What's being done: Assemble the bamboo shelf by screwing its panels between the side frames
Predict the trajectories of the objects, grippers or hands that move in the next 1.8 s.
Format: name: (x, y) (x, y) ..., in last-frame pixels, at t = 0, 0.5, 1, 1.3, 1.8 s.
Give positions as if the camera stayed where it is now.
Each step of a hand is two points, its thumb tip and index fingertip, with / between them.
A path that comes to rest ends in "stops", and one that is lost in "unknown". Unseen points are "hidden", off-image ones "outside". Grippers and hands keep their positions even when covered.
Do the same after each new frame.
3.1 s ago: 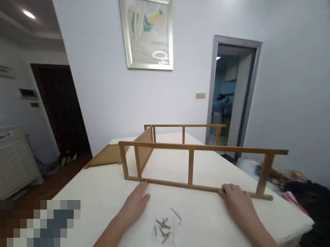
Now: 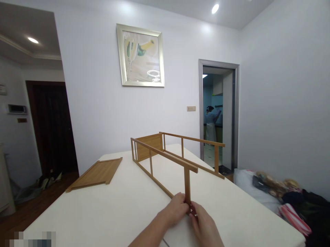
bamboo shelf frame with attached end panel: (166, 161) (164, 161) (157, 159) (152, 159) (151, 160)
left hand: (188, 208)/(195, 209) (184, 199)/(182, 200) (146, 194)/(146, 199) (132, 199)/(133, 195) (134, 201)/(131, 206)
right hand: (194, 213)/(187, 202) (192, 219)/(185, 209) (190, 219)/(185, 213) (190, 220)/(186, 227) (197, 182)/(198, 184)

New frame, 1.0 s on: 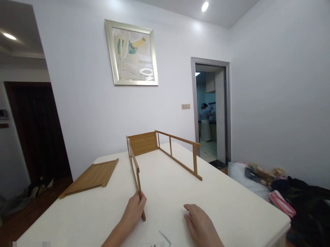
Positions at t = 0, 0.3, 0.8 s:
left hand: (144, 193)/(145, 198) (130, 199)/(131, 195) (132, 201)/(130, 206)
right hand: (189, 213)/(184, 207) (188, 214)/(184, 221) (194, 178)/(195, 179)

